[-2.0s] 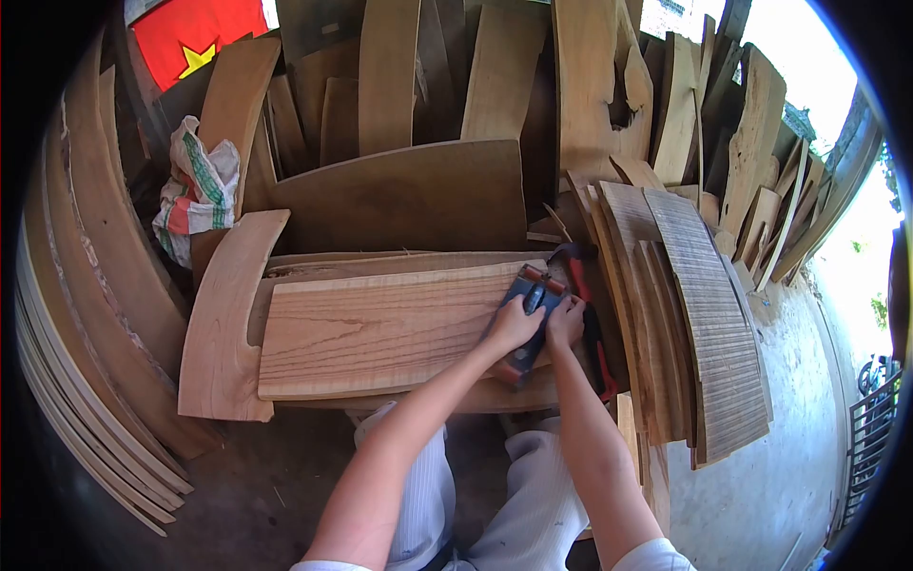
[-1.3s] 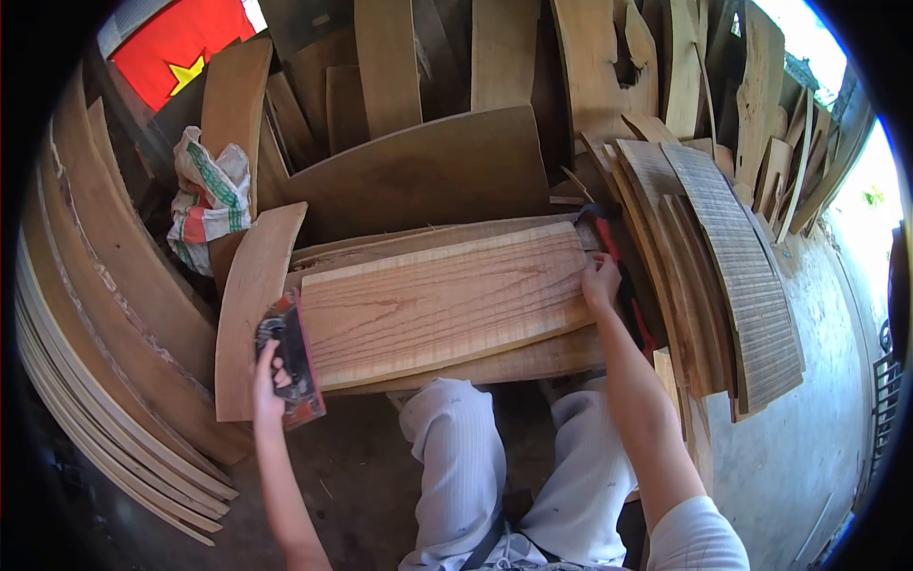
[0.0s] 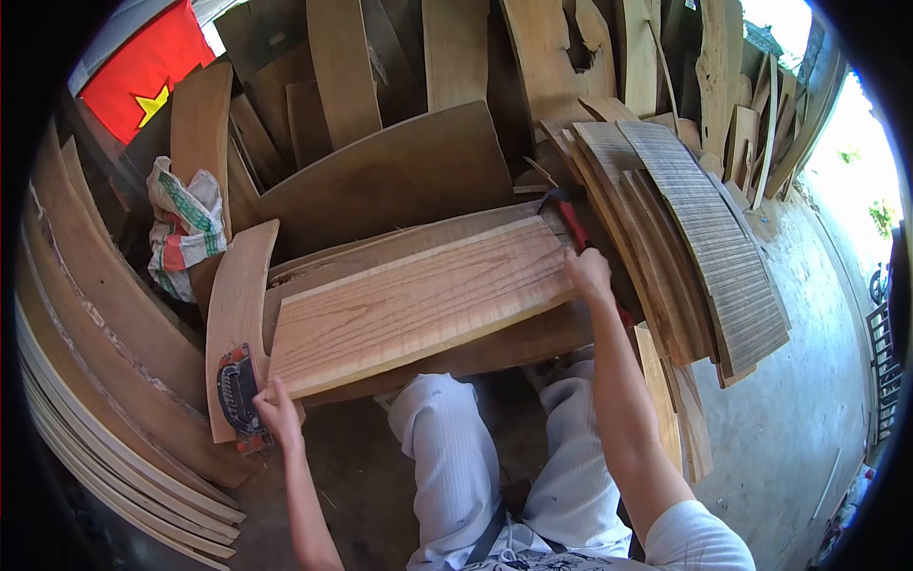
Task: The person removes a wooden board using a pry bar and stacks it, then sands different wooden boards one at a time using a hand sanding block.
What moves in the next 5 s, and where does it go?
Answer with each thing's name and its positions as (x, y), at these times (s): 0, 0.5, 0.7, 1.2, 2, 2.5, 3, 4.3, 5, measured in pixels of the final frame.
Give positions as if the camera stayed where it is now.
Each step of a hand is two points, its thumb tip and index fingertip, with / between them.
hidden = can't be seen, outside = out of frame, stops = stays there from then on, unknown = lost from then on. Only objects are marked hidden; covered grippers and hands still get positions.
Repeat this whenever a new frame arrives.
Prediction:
light rectangular wooden board: (428, 303) (417, 278) (408, 261) (435, 284) (436, 304) (442, 306) (435, 306) (409, 309) (445, 298)
black and orange hand sanding block: (242, 398) (242, 398) (242, 398) (242, 398) (241, 396) (283, 338) (335, 313) (523, 265) (376, 322)
left hand: (273, 379)/(270, 389) (202, 331)/(206, 322) (244, 306)/(232, 308) (305, 313)/(289, 314) (238, 398)/(213, 396) (272, 333)/(260, 337) (330, 301)/(317, 302) (302, 367)/(285, 356) (303, 367)/(288, 354)
right hand: (566, 248)/(581, 263) (610, 194)/(598, 229) (579, 201)/(574, 209) (554, 218)/(566, 213) (562, 243)/(571, 235) (566, 242)/(570, 241) (557, 247)/(563, 241) (520, 245)/(532, 233) (357, 317)/(364, 298)

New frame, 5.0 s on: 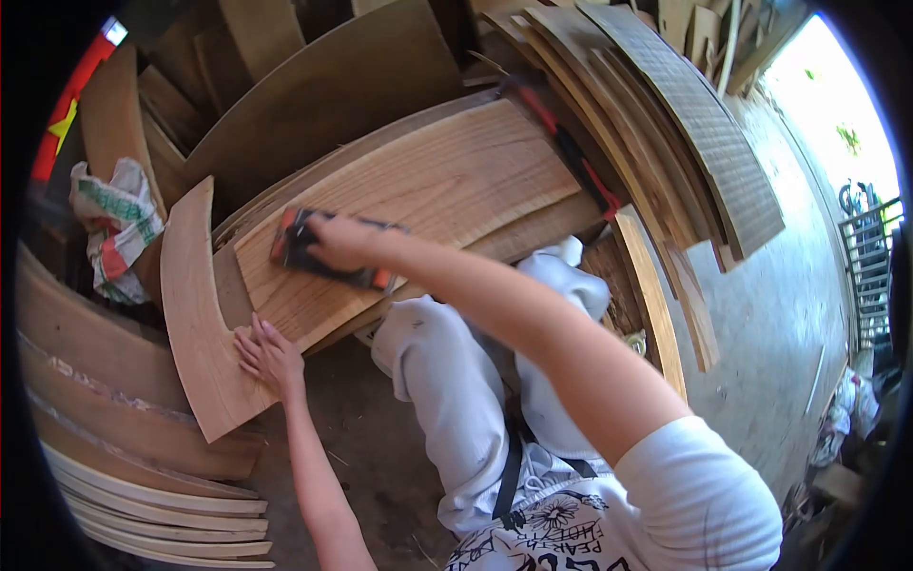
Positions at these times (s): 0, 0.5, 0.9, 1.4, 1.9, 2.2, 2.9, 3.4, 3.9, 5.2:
light rectangular wooden board: (407, 207) (399, 203) (437, 195) (437, 195) (437, 195) (437, 195) (437, 195) (437, 195) (405, 217) (381, 224)
black and orange hand sanding block: (335, 248) (490, 181) (327, 267) (254, 333) (433, 189) (459, 178) (272, 313) (443, 197) (472, 195) (465, 143)
left hand: (269, 326)/(251, 317) (274, 315)/(250, 306) (314, 246)/(285, 226) (239, 322)/(222, 293) (425, 176)/(411, 134) (462, 169)/(450, 123) (264, 302)/(234, 289) (452, 208)/(442, 185) (291, 297)/(276, 281) (283, 307)/(266, 292)
right hand: (313, 250)/(317, 227) (467, 162)/(494, 144) (447, 215)/(432, 211) (606, 298)/(612, 288) (613, 296)/(610, 285) (609, 296)/(608, 288) (494, 239)/(478, 223) (420, 171)/(435, 146) (460, 167)/(491, 137) (444, 124)/(451, 105)

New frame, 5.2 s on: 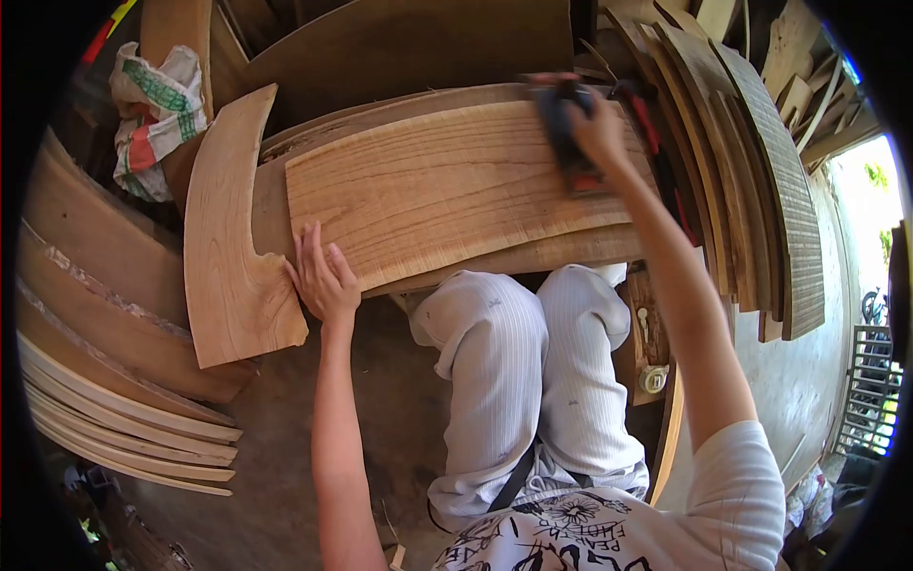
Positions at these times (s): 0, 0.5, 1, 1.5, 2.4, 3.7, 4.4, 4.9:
light rectangular wooden board: (464, 186) (471, 184) (473, 184) (460, 181) (471, 182) (484, 171) (480, 176) hidden
black and orange hand sanding block: (573, 133) (438, 153) (384, 201) (567, 148) (259, 281) stops
red and black claw hammer: (663, 168) (663, 168) (663, 168) (663, 168) (663, 168) (690, 212) (678, 242) (655, 239)
right hand: (564, 107)/(573, 90) (423, 133)/(434, 109) (360, 199)/(363, 171) (554, 107)/(560, 115) (321, 220)/(311, 196) (693, 282)/(683, 252) (671, 304)/(673, 311) (648, 308)/(653, 308)

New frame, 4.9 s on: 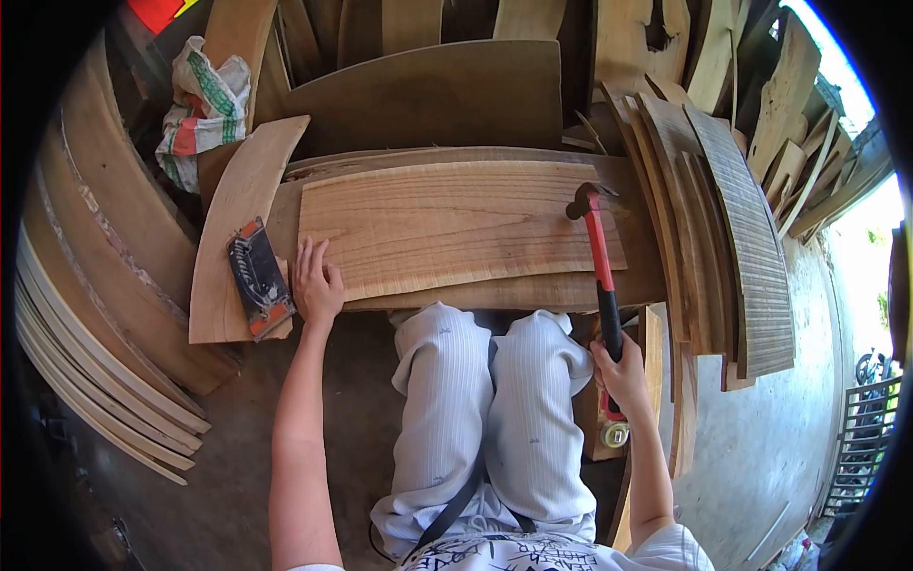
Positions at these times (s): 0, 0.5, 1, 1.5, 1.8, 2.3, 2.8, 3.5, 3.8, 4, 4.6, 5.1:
red and black claw hammer: (603, 283) (602, 272) (596, 275) (592, 273) (594, 274) (602, 276) (597, 276) (600, 277) (595, 277) (588, 253) (385, 235) (386, 226)
right hand: (594, 346)/(600, 347) (592, 334)/(596, 338) (588, 334)/(593, 338) (586, 331)/(590, 333) (584, 330)/(589, 329) (589, 330)/(593, 331) (584, 337)/(589, 336) (588, 333)/(595, 336) (587, 327)/(594, 331) (582, 308)/(589, 316) (403, 283)/(426, 285) (403, 277)/(417, 271)

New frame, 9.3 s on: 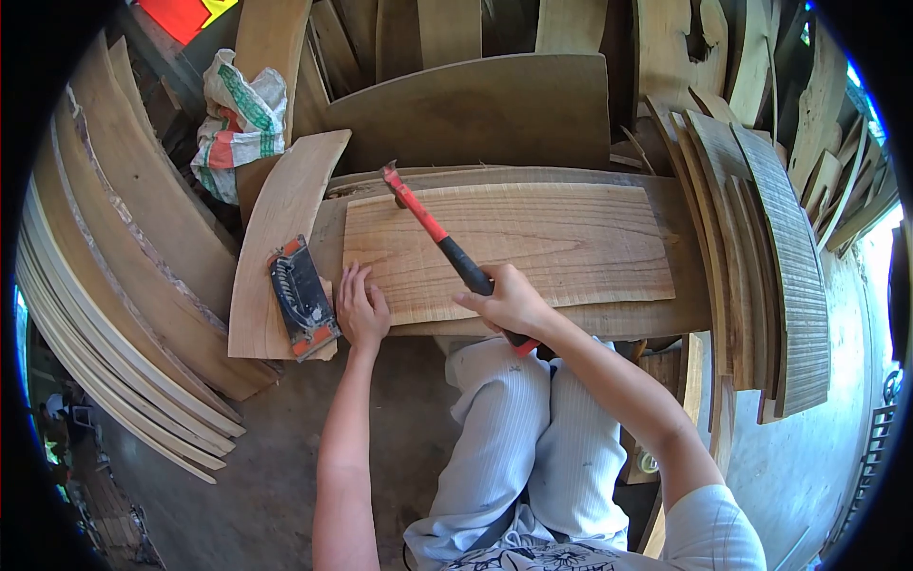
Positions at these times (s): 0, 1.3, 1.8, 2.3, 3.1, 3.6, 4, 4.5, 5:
light rectangular wooden board: (511, 248) (520, 251) (519, 247) (523, 252) (529, 253) (590, 255) (532, 242) (508, 286) (570, 284)
red and black claw hammer: (449, 248) (674, 245) (673, 252) (674, 260) stops
left hand: (372, 287)/(367, 268) (374, 289)/(367, 267) (371, 284)/(352, 265) (362, 274)/(343, 264) (262, 258)/(261, 239) (57, 405)/(99, 206) (498, 411)/(423, 283) (445, 346)/(423, 292) (386, 445)/(354, 308)
right hand: (460, 300)/(480, 302) (670, 286)/(690, 276) (676, 283)/(692, 269) (645, 282)/(660, 275) (621, 289)/(644, 262) (636, 297)/(636, 250) (581, 317)/(579, 274) (587, 371)/(590, 339) (800, 398)/(800, 358)

